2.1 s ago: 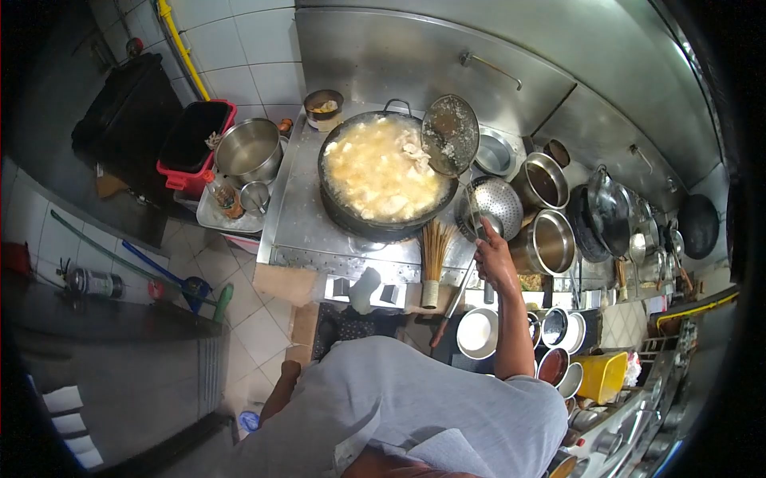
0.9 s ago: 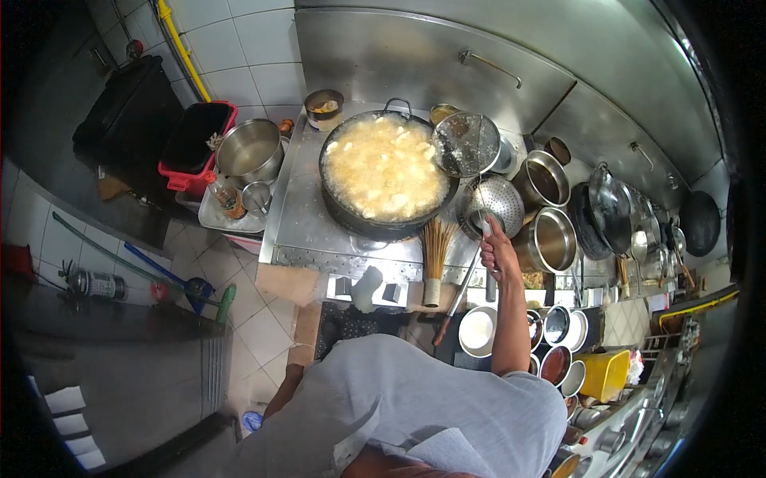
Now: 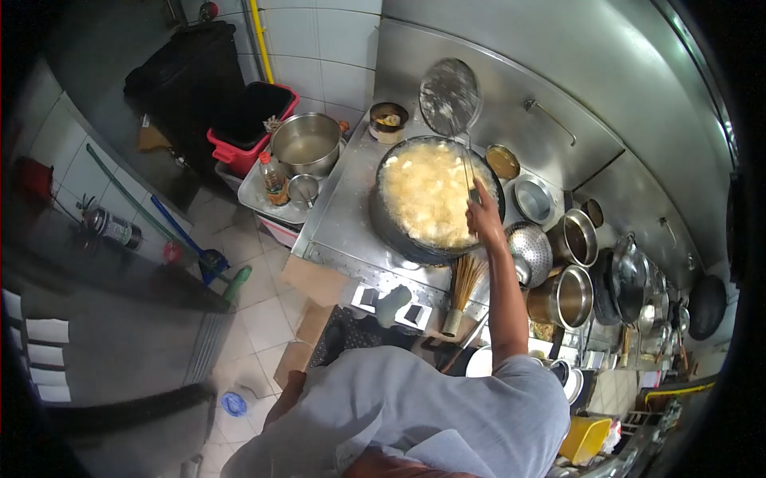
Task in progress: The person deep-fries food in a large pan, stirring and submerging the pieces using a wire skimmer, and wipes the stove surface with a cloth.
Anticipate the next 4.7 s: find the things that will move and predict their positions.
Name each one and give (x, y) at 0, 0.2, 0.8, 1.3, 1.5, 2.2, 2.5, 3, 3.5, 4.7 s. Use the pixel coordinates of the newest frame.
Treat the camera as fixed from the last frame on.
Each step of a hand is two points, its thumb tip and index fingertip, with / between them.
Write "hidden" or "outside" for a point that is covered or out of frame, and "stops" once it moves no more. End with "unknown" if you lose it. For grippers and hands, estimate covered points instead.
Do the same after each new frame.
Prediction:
wire mesh skimmer: (451, 100) (399, 98) (449, 139) (483, 187) (487, 195) (433, 223) (418, 212) (456, 208) (460, 206) (430, 185)
right hand: (470, 203)/(475, 182) (445, 169)/(437, 148) (523, 221)/(514, 199) (549, 266)/(535, 248) (563, 278)/(552, 258) (535, 316)/(529, 294) (505, 318)/(500, 294) (513, 328)/(513, 307) (507, 330)/(505, 309) (484, 305)/(484, 282)

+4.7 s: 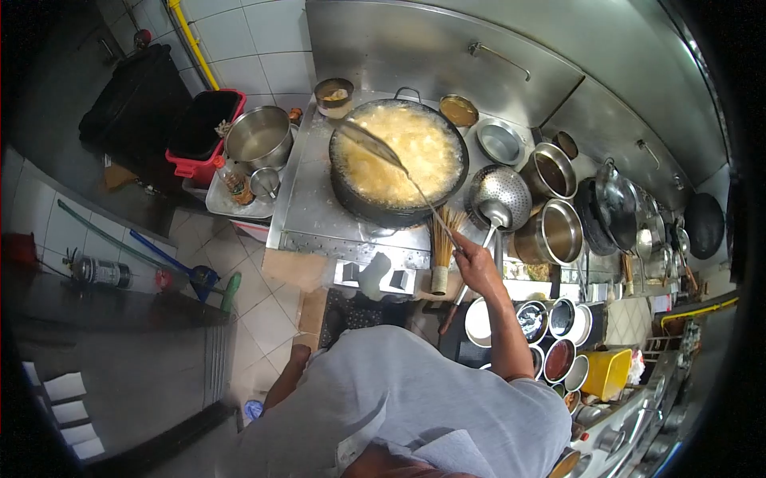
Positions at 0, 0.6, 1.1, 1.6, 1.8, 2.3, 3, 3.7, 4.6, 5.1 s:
wire mesh skimmer: (373, 145) (357, 119) (369, 112) (395, 105) (407, 108) (434, 117) (424, 153) (371, 138) (459, 109) (454, 126)
right hand: (459, 254)/(453, 231) (457, 145)/(445, 132) (444, 121)/(445, 114) (478, 122)/(474, 121) (499, 140)/(489, 135) (545, 180)/(529, 159) (527, 231)/(509, 206) (459, 234)/(452, 212) (510, 198)/(509, 174) (520, 185)/(511, 169)

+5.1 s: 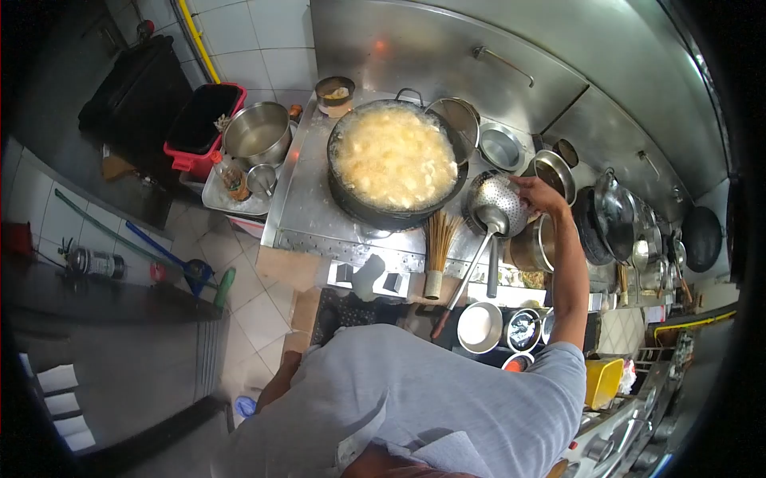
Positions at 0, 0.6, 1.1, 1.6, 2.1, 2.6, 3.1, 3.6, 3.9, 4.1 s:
wire mesh skimmer: (455, 130) (443, 148) (439, 155) (431, 159) (434, 154) (457, 147) (462, 134) (474, 122) (467, 127) (467, 151)
left hand: (304, 355)/(301, 358) (304, 353)/(303, 355) (303, 350)/(302, 351) (303, 345)/(303, 342) (299, 357)/(297, 357) (302, 349)/(302, 352) (300, 354)/(301, 356) (302, 350)/(305, 351) (301, 353)/(303, 352) (301, 360)/(301, 357)
right hand: (519, 193)/(510, 176) (503, 206)/(493, 191) (491, 212)/(481, 200) (472, 222)/(464, 208) (475, 234)/(470, 218) (489, 235)/(490, 215) (485, 230)/(491, 209) (495, 224)/(502, 201) (495, 226)/(501, 203) (482, 245)/(490, 225)

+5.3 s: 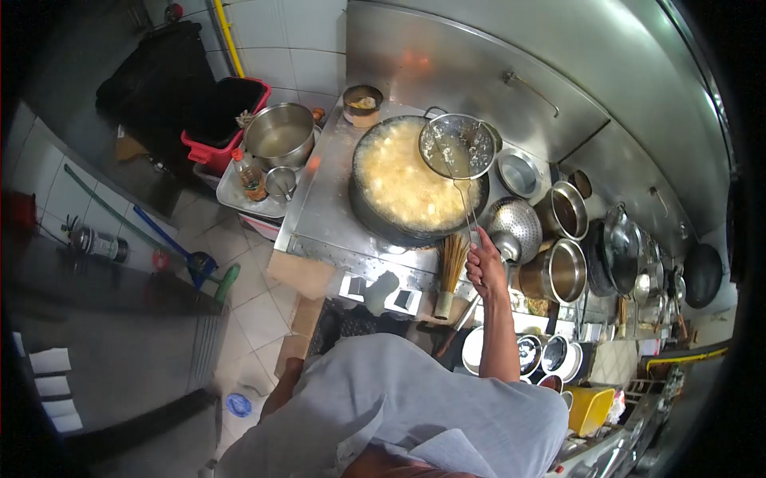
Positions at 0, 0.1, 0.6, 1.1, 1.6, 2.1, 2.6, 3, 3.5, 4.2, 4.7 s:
wire mesh skimmer: (457, 148) (444, 120) (374, 69) (442, 141) (471, 146) (446, 148) (444, 148) (433, 144) (417, 139) (401, 156) (395, 170)
left hand: (303, 364)/(303, 364) (303, 365)/(303, 365) (303, 364)/(302, 364) (295, 362)/(293, 362) (303, 349)/(298, 348) (299, 356)/(298, 355) (300, 359)/(299, 358) (301, 358)/(300, 357) (301, 359)/(300, 358) (301, 360)/(301, 361) (301, 352)/(301, 352)
right hand: (474, 246)/(479, 227) (467, 224)/(474, 203) (432, 151)/(423, 130) (480, 263)/(485, 237) (495, 278)/(502, 252) (483, 261)/(486, 237) (507, 244)/(498, 217) (529, 267)/(513, 239) (496, 264)/(490, 234) (463, 279)/(462, 252) (458, 298)/(461, 272)

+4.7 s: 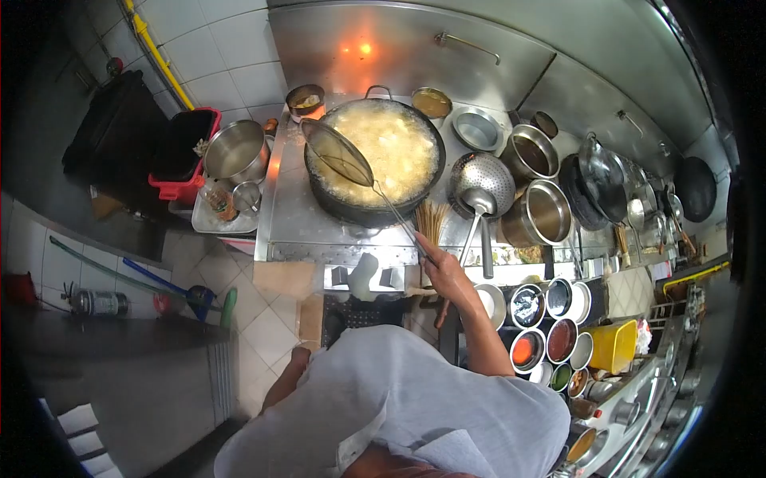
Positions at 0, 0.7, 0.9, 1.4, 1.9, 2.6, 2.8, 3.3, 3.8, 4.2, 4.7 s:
wire mesh skimmer: (339, 154) (541, 144) (542, 155) stops
small gray-green cloth: (361, 276) (361, 276) (361, 276) (361, 276) (361, 276) (367, 227) (375, 214) (373, 213) (374, 214) (318, 248) (287, 266)
left hand: (307, 355)/(308, 355) (308, 355)/(308, 354) (315, 345)/(312, 345) (350, 301)/(342, 291) (347, 300)/(341, 294) (360, 218)/(365, 222) (369, 199)/(372, 204) (365, 201)/(365, 203) (361, 199)/(369, 204) (317, 243)/(325, 248) (293, 266)/(276, 265)
right hand: (428, 260)/(423, 233) (539, 221)/(541, 208) (549, 222)/(546, 211) (496, 272)/(483, 268) (398, 304)/(396, 306) (408, 326)/(408, 323) (411, 320)/(411, 316) (412, 319)/(413, 315) (396, 316)/(397, 316) (397, 302)/(399, 302) (381, 305)/(390, 306)

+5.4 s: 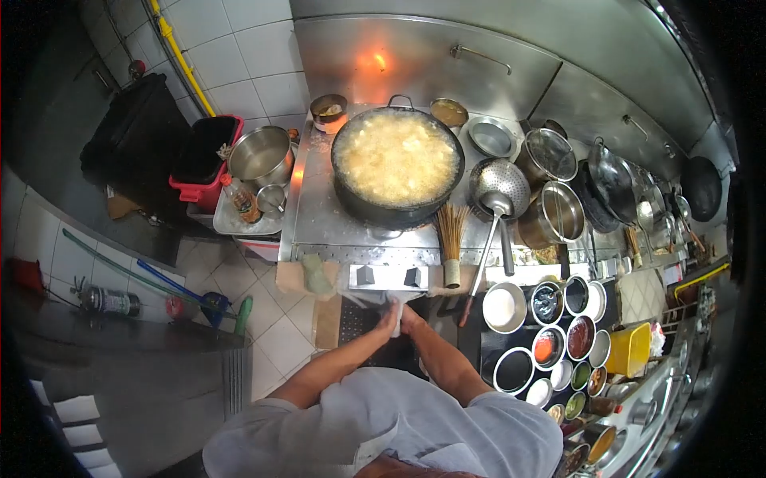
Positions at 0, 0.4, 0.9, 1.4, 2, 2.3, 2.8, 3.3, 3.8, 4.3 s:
left hand: (380, 315)/(380, 303) (383, 324)/(377, 332) (298, 387)/(297, 387) (316, 354)/(317, 359) (319, 367)/(315, 368) (318, 366)/(316, 368) (323, 364)/(319, 364) (318, 368)/(314, 368) stops
right hand: (388, 302)/(380, 303) (391, 309)/(385, 306) (423, 364)/(429, 367) (424, 351)/(423, 353) (423, 363)/(423, 362) (419, 354)/(419, 355) (414, 363)/(415, 363) stops

